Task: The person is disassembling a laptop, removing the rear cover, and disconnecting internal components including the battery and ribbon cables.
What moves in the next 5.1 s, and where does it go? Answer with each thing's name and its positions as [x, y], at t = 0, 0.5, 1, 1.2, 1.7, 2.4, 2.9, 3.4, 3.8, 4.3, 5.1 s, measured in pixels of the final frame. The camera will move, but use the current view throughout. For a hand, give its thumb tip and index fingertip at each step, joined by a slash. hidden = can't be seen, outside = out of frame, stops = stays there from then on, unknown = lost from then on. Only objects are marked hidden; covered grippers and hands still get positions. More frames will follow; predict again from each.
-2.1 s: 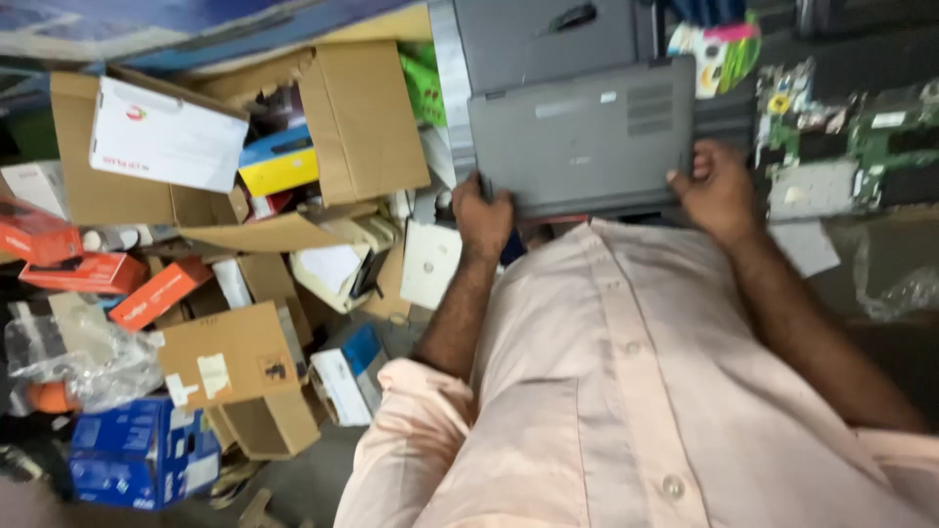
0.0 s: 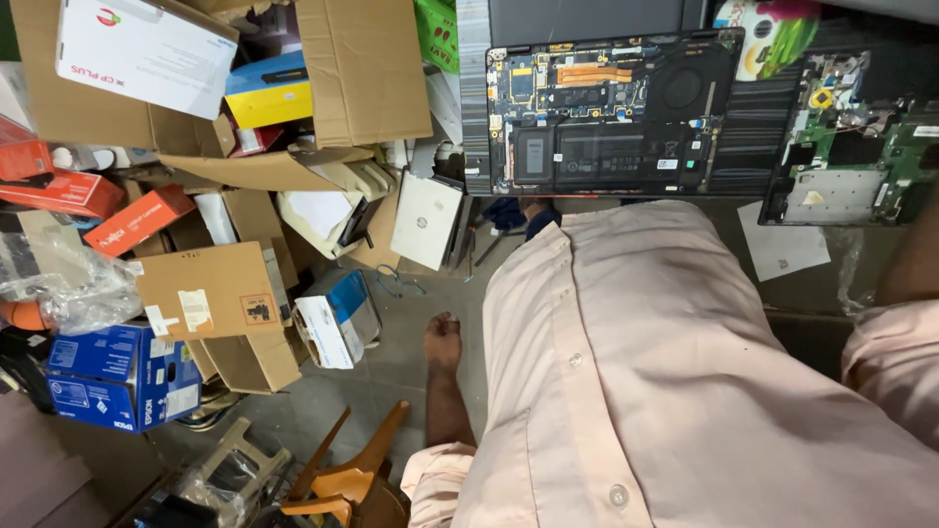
left hand: [453, 316]/[450, 312] [460, 308]/[455, 304] [464, 307]/[459, 304] [465, 301]/[459, 297] [466, 294]/[460, 289] [470, 293]/[463, 289] [471, 291]/[466, 286] [472, 290]/[466, 285] [474, 291]/[466, 285] [472, 284]/[470, 280] [471, 280]/[467, 275]

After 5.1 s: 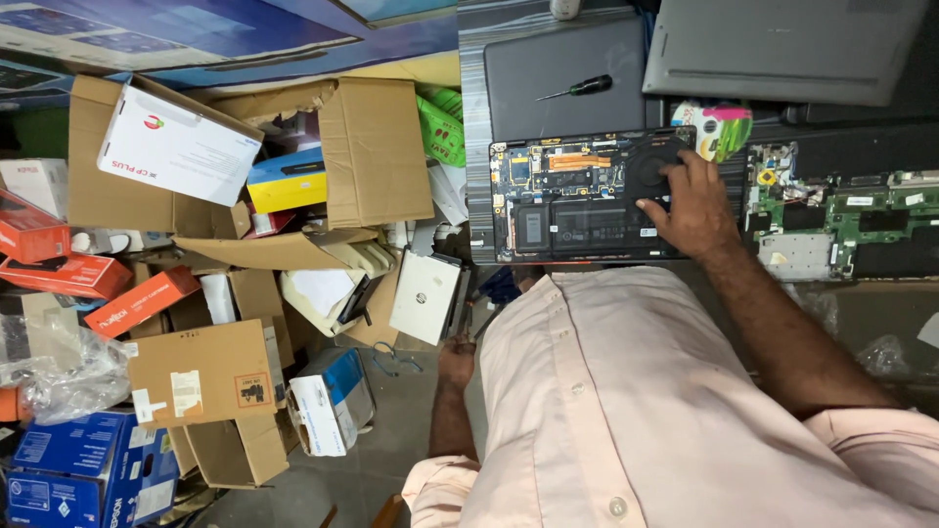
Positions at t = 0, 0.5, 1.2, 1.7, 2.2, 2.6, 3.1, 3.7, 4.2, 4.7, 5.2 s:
left hand: [472, 343]/[468, 339] [474, 344]/[470, 340] [476, 343]/[471, 338] [486, 289]/[467, 273] [565, 251]/[551, 205] [566, 252]/[552, 205] [567, 252]/[554, 206] [568, 251]/[553, 205] [567, 249]/[552, 204] [569, 251]/[559, 204] [571, 253]/[577, 207]
right hand: [641, 209]/[663, 170] [641, 206]/[669, 165] [641, 210]/[665, 168] [637, 221]/[666, 165] [632, 218]/[670, 163] [634, 217]/[671, 162] [634, 217]/[674, 164] [636, 215]/[674, 160] [636, 215]/[675, 162] [664, 245]/[708, 194] [643, 268]/[676, 213]

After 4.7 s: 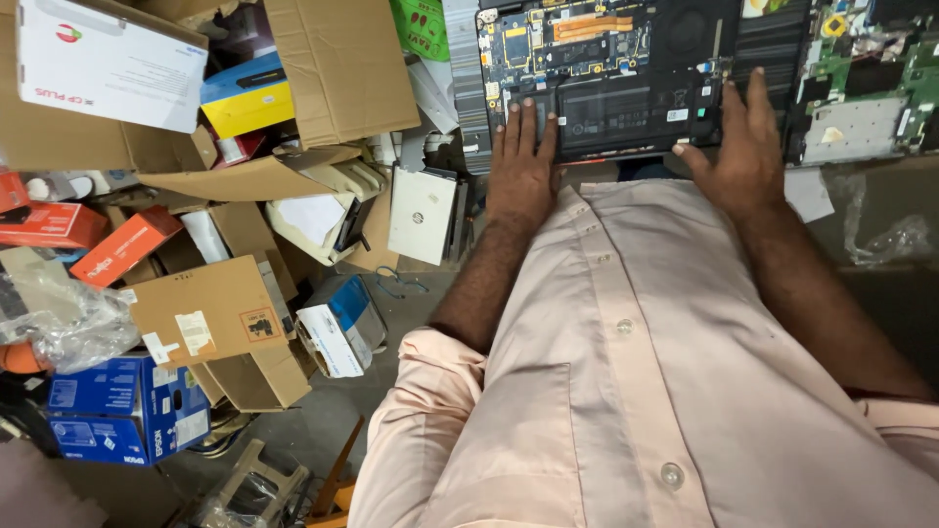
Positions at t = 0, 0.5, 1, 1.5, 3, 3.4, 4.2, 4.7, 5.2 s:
black-handled screwdriver: hidden hidden hidden hidden [729, 116] [716, 109] [683, 95] [692, 85] [684, 93]
left hand: [565, 170]/[551, 114] [567, 172]/[572, 114] [577, 172]/[557, 125] [577, 180]/[565, 133] [541, 171]/[521, 131] stops
right hand: [676, 152]/[733, 83] [651, 183]/[692, 112] [689, 167]/[688, 129] [655, 21]/[662, 4] [725, 122]/[734, 111] [711, 117]/[720, 105] [692, 101]/[685, 87] [672, 115]/[699, 87] [687, 114]/[685, 88]

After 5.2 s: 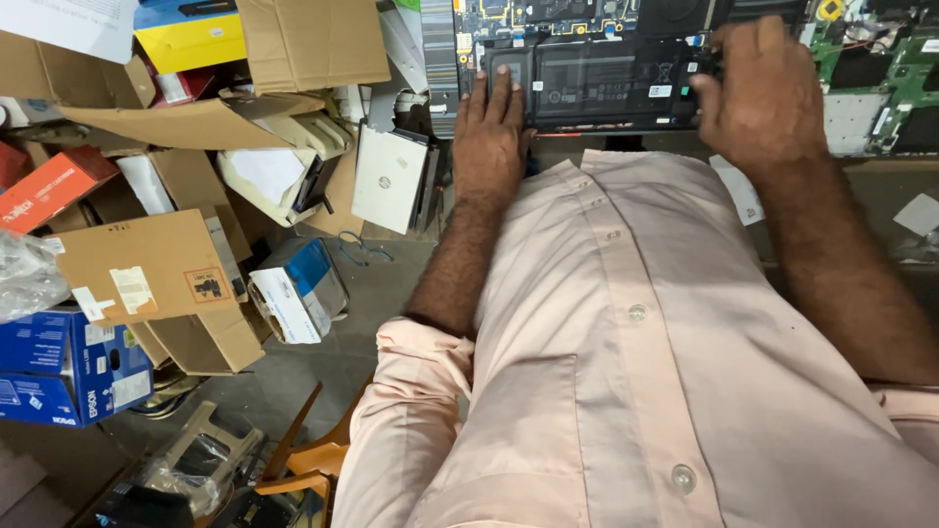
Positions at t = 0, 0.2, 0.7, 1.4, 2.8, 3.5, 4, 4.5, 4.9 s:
black-handled screwdriver: [710, 53] [711, 52] [715, 44] [730, 53] [709, 112] [705, 116] [710, 116] [706, 96] [733, 97]
left hand: [533, 132]/[517, 87] [533, 131]/[516, 86] [534, 131]/[517, 85] [533, 131]/[516, 86] [526, 133]/[485, 94] [521, 131]/[482, 88] [513, 128]/[474, 85] [510, 129]/[484, 90] [509, 131]/[487, 98]
right hand: [713, 76]/[718, 44] [713, 58]/[718, 40] [712, 69]/[727, 46] [731, 73]/[744, 40] [681, 112]/[690, 97] [675, 118]/[687, 90] [682, 110]/[685, 92] [677, 105]/[689, 74] [702, 95]/[708, 90]

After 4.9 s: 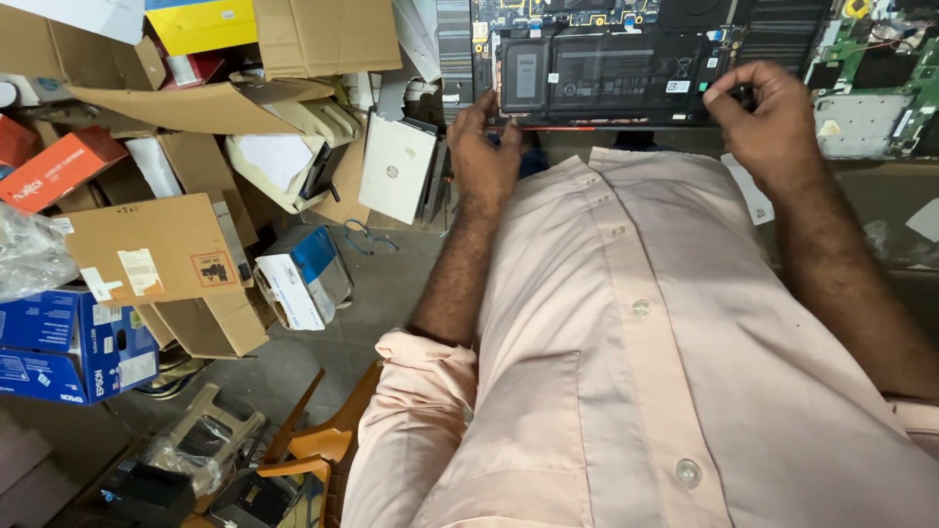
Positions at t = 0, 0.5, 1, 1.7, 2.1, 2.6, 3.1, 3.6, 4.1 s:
black-handled screwdriver: [741, 97] [736, 110] [766, 101] [705, 122] [701, 123] [685, 115] [670, 116] [672, 112] [679, 119]
right hand: [709, 94]/[716, 88] [701, 112]/[711, 104] [746, 106]/[766, 87] [690, 125]/[703, 117] [685, 125]/[700, 118] [672, 128]/[701, 120] [668, 126]/[681, 119] [657, 143]/[674, 112] [679, 131]/[689, 114]

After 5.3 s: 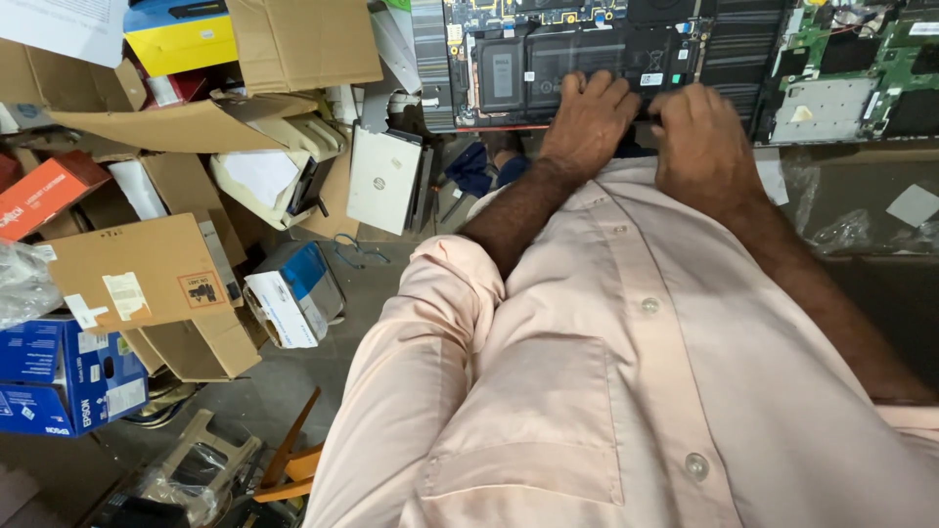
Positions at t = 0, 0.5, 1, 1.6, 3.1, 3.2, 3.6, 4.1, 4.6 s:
black-handled screwdriver: [651, 116] [646, 117] [652, 116] [806, 114] [815, 149] [811, 145] [782, 134] [601, 122] [552, 120]
left hand: [624, 115]/[630, 103] [631, 115]/[633, 103] [631, 116]/[635, 103] [638, 122]/[640, 107] [647, 114]/[646, 101] [647, 114]/[648, 101] [606, 123]/[620, 98] [493, 135]/[481, 123] [496, 138]/[484, 121]
right hand: [653, 127]/[661, 112] [649, 128]/[659, 117] [656, 129]/[665, 120] [798, 120]/[813, 107] [804, 155]/[818, 141] [799, 151]/[814, 137] [765, 143]/[779, 130] [603, 133]/[607, 111] [554, 133]/[552, 110]

